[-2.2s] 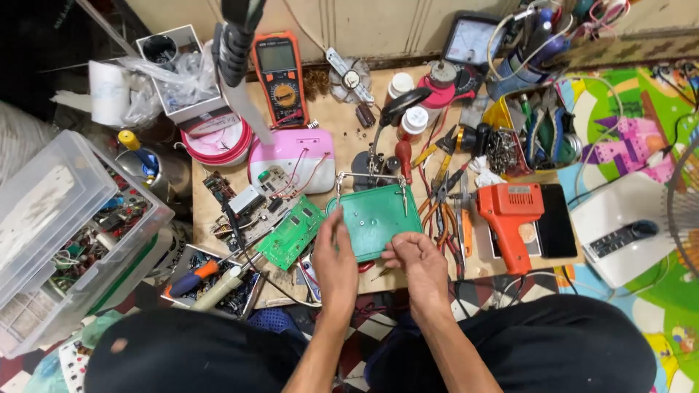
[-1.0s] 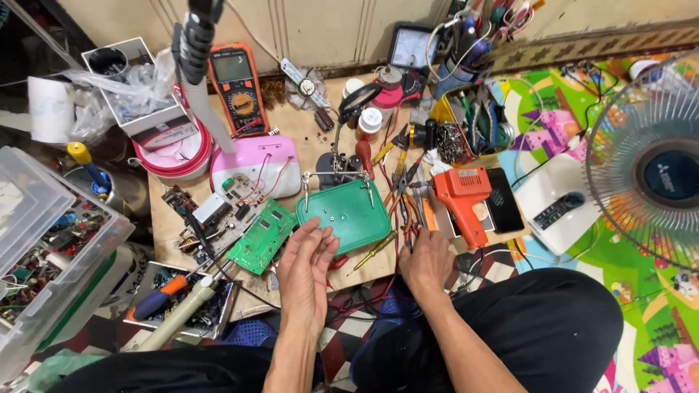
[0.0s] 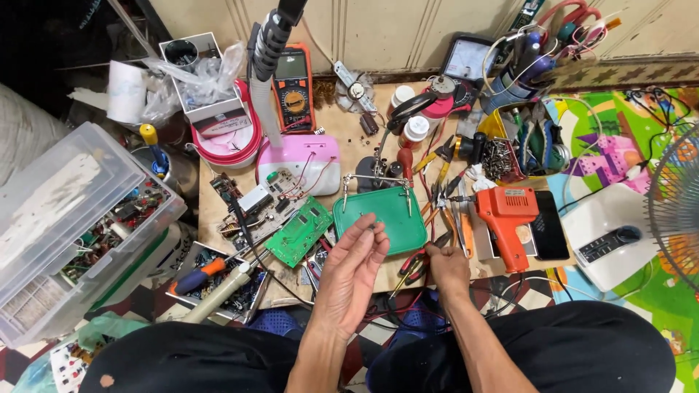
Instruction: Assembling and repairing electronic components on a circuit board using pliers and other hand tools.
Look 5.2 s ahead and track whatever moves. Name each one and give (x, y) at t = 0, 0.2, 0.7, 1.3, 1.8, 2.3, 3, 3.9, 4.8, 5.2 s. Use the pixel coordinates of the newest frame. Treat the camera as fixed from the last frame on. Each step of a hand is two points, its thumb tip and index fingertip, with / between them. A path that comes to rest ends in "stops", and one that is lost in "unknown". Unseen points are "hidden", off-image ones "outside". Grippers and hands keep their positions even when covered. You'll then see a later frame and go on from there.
red and black needle-nose pliers: (424, 260) (423, 258) (430, 270) (460, 280) (424, 302) (430, 301) (432, 301) (426, 310) (433, 318) (421, 311)
tiny electronic component: (374, 226) (375, 228) (366, 226) (381, 229) (399, 243) (403, 243) (405, 245) (403, 256) (394, 251) (393, 255)
left hand: (367, 238)/(374, 219) (371, 240)/(376, 223) (358, 234)/(366, 223) (373, 238)/(381, 223) (395, 254)/(404, 228) (396, 256)/(404, 234) (393, 250)/(408, 228) (398, 263)/(408, 259) (388, 256)/(396, 251) (390, 260)/(405, 256)
right hand: (430, 248)/(436, 260) (430, 247)/(435, 258) (437, 253)/(432, 256) (455, 300)/(446, 262) (424, 318)/(403, 305) (431, 315)/(411, 311) (439, 315)/(426, 325) (432, 324)/(408, 317) (442, 339)/(413, 329) (430, 326)/(416, 343)

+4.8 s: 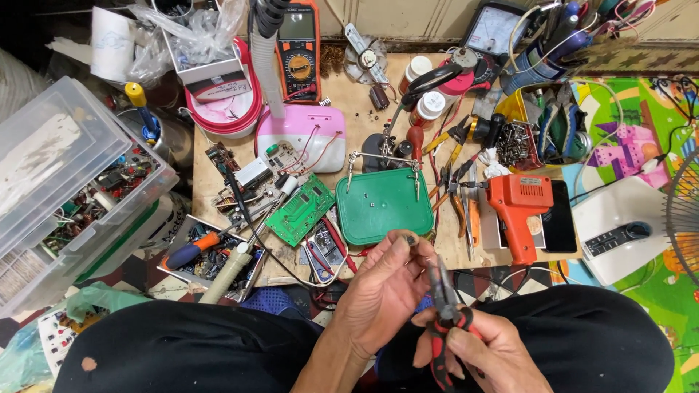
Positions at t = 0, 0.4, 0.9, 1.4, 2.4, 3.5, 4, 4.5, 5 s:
red and black needle-nose pliers: (448, 314) (433, 305) (431, 303) (430, 307) (438, 290) (432, 301) (426, 304) (431, 303) (439, 301)
tiny electronic component: (411, 240) (409, 244) (402, 242) (403, 247) hidden (371, 212) stops
tiny electronic component: hidden hidden hidden hidden hidden (405, 237) (408, 242) (415, 243) (425, 242)
left hand: (403, 245)/(412, 239) (405, 249)/(420, 246) (397, 246)/(411, 242) (401, 250)/(411, 251) (371, 226)/(364, 207) (395, 242)/(406, 232) (399, 246)/(415, 242) (406, 246)/(421, 246) (414, 243)/(428, 241)
right hand: (452, 334)/(421, 319) (439, 319)/(422, 333) (435, 317)/(413, 321) (434, 321)/(418, 330) (445, 289)/(419, 289) (439, 313)/(411, 298) (433, 316)/(406, 305) (436, 311)/(408, 308) (445, 313)/(414, 308)

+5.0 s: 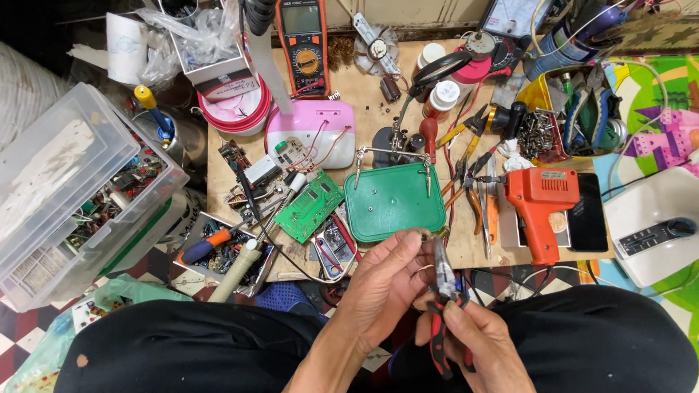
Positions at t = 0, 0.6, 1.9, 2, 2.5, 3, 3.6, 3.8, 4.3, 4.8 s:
red and black needle-nose pliers: (447, 297) (434, 298) (422, 302) (424, 297) (447, 289) (452, 293) (428, 286) stops
tiny electronic component: (426, 237) (416, 235) (405, 234) hidden hidden hidden hidden hidden hidden (371, 223)
tiny electronic component: hidden hidden hidden hidden hidden (406, 203) (402, 218) (406, 220) (410, 225) (415, 227)
left hand: (414, 239)/(430, 236) (408, 238)/(424, 239) (397, 239)/(409, 233) (387, 235)/(392, 231) (381, 201)/(377, 182) (402, 204)/(401, 198) (392, 225)/(400, 219) (396, 227)/(404, 220) (402, 231)/(415, 223) (405, 232)/(420, 226)
right hand: (452, 309)/(421, 303) (441, 312)/(417, 318) (431, 309)/(402, 314) (434, 304)/(402, 306) (456, 292)/(424, 292) (461, 298)/(428, 294) (437, 298)/(410, 292) (435, 297)/(406, 293) (432, 295)/(403, 295) (430, 297)/(416, 317)

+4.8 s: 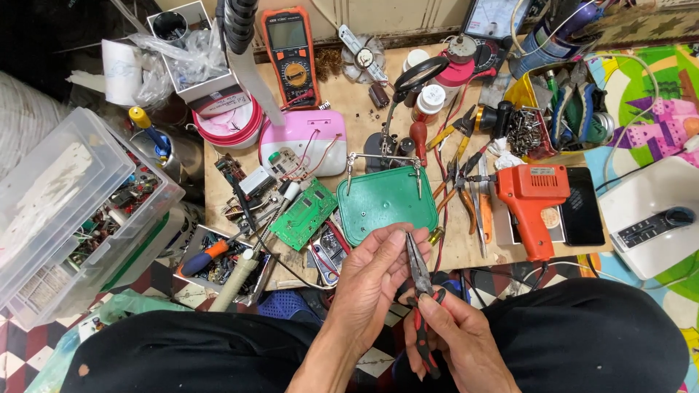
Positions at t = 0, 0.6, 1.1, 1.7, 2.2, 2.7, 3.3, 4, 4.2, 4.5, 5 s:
red and black needle-nose pliers: (424, 293) (437, 296) (433, 305) (436, 308) (435, 307) (435, 307) (433, 306) (433, 305) (432, 305) (434, 307) (432, 311)
tiny electronic component: (406, 231) (419, 237) (411, 245) (414, 248) (412, 249) (413, 252) (411, 251) (411, 248) (408, 251) stops
left hand: (396, 237)/(412, 230) (407, 240)/(427, 229) (402, 250)/(413, 253) (405, 253)/(409, 257) (404, 252)/(414, 253) (402, 253)/(410, 245) (404, 252)/(414, 254) (403, 251)/(419, 251) (403, 252)/(420, 253) (404, 252)/(422, 252) (405, 256)/(421, 258)
right hand: (426, 300)/(413, 320) (444, 308)/(419, 312) (440, 321)/(412, 316) (437, 319)/(422, 321) (439, 320)/(416, 310) (440, 321)/(417, 309) (439, 320)/(414, 317) (439, 314)/(422, 328) (435, 316)/(418, 323) (437, 315)/(428, 330) (435, 322)/(427, 337)

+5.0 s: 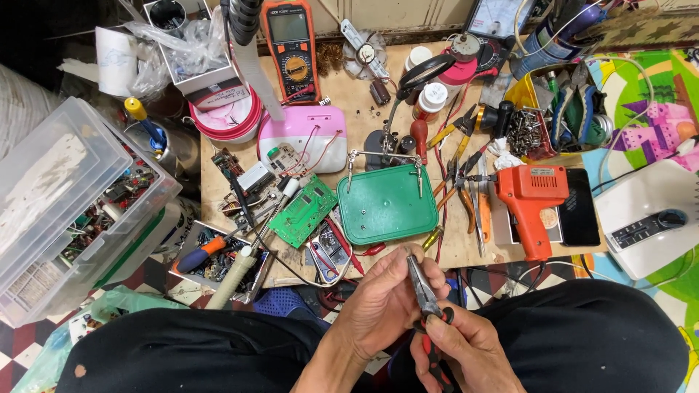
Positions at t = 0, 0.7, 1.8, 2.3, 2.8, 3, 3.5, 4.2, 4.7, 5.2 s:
red and black needle-nose pliers: (430, 310) (435, 308) (439, 290) (452, 282) (483, 233) (485, 230) (473, 233) stops
red and black multimeter test leads: (335, 295) (335, 295) (335, 295) (335, 295) (335, 295) (335, 295) (335, 295) (349, 317) (365, 331) (383, 341)
tiny electronic component: (410, 254) (406, 237) (393, 232) hidden hidden hidden hidden (265, 268) (289, 270) hidden
left hand: (405, 255)/(422, 256) (396, 243)/(406, 235) (383, 237)/(395, 221) (373, 236)/(376, 220) (346, 233)/(350, 221) (350, 236)/(347, 219) (232, 256)/(218, 229) (252, 279)/(256, 252) (276, 280)/(283, 255) (380, 329)/(403, 318)
right hand: (434, 320)/(426, 336) (441, 317)/(412, 309) (444, 295)/(418, 294) (456, 279)/(435, 277) (459, 251)/(491, 242) (466, 251)/(488, 239) (408, 304)/(405, 308) (386, 304)/(389, 287) (421, 306)/(418, 278) (460, 299)/(454, 292)

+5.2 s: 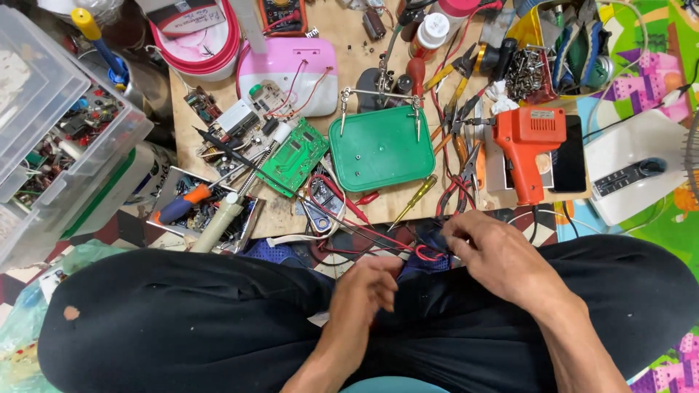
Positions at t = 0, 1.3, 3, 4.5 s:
red and black multimeter test leads: (426, 251) (528, 196) (566, 243) (454, 180)
left hand: (375, 276)/(398, 265) (419, 274)/(407, 268) (349, 327)/(339, 298) (373, 166)/(383, 154)
right hand: (456, 244)/(449, 239) (576, 158)/(567, 147) (535, 228)/(515, 217) (431, 201)/(416, 197)

